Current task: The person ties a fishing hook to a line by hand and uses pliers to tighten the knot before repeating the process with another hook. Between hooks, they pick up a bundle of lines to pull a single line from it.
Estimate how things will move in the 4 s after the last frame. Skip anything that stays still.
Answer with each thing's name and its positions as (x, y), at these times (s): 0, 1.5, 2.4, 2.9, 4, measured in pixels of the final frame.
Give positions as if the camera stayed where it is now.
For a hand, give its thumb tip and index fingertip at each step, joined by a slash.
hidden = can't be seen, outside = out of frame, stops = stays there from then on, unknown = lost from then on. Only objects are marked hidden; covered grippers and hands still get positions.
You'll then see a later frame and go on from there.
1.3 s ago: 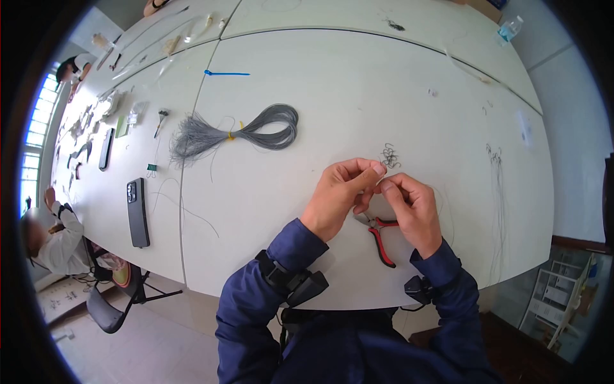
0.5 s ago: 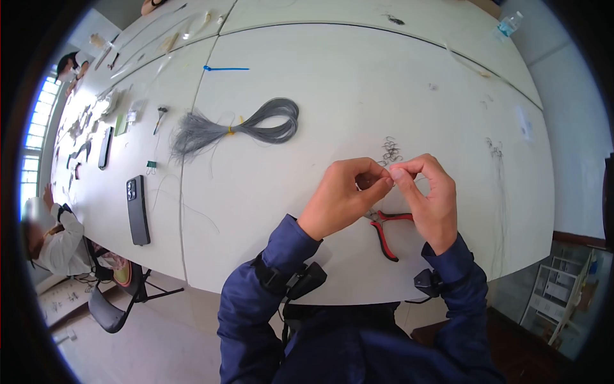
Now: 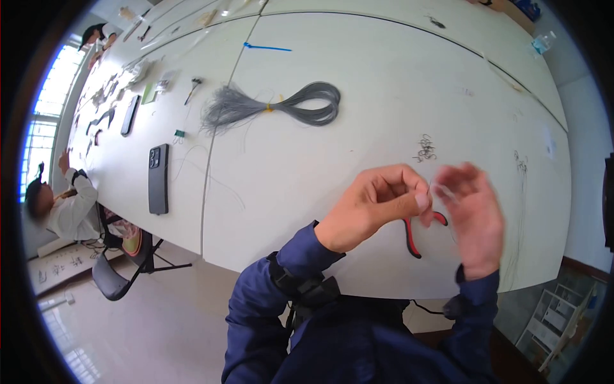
small metal fishing hook: hidden (396, 221) (391, 207) stops
single thin gray fishing line: (431, 194) (406, 214) (401, 203) stops
left hand: (422, 197)/(423, 199) (381, 225)/(386, 220) (380, 211)/(382, 207) (380, 208)/(381, 204) (385, 213)/(392, 203)
right hand: (486, 177)/(461, 167) (418, 213)/(416, 212) (415, 203)/(414, 204) (418, 209)/(418, 210) (402, 205)/(401, 211)

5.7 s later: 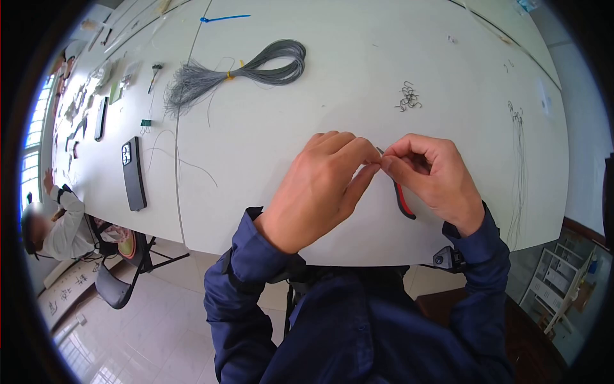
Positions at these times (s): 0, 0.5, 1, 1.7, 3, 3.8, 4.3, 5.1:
small metal fishing hook: (380, 162) (379, 163) (376, 161) hidden (381, 145) stops
single thin gray fishing line: (382, 160) (384, 157) (381, 157) (387, 152) (387, 149) (388, 153) (384, 153) (387, 144)
left hand: (369, 168)/(370, 160) (370, 168)/(370, 162) (365, 166)/(368, 159) (377, 162)/(374, 154) (368, 149)/(365, 145) (367, 152)/(366, 147) (371, 164)/(370, 160) (376, 155)/(373, 143)
right hand: (386, 161)/(386, 166) (391, 151)/(388, 155) (392, 158)/(392, 154) (388, 153)/(386, 154) (390, 169)/(391, 165) (394, 175)/(397, 171) (388, 149)/(387, 153) (396, 139)/(389, 146)

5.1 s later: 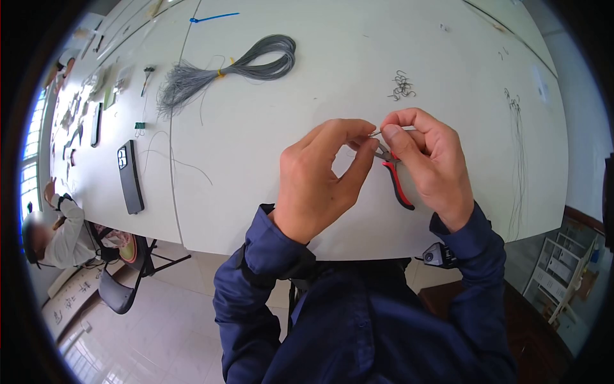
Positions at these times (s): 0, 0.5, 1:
small metal fishing hook: (374, 133) (366, 123) (379, 150)
left hand: (369, 144)/(366, 132) (356, 135)/(351, 130) (368, 156)/(370, 148)
right hand: (389, 126)/(382, 134) (381, 139)/(381, 140) (383, 127)/(385, 128)

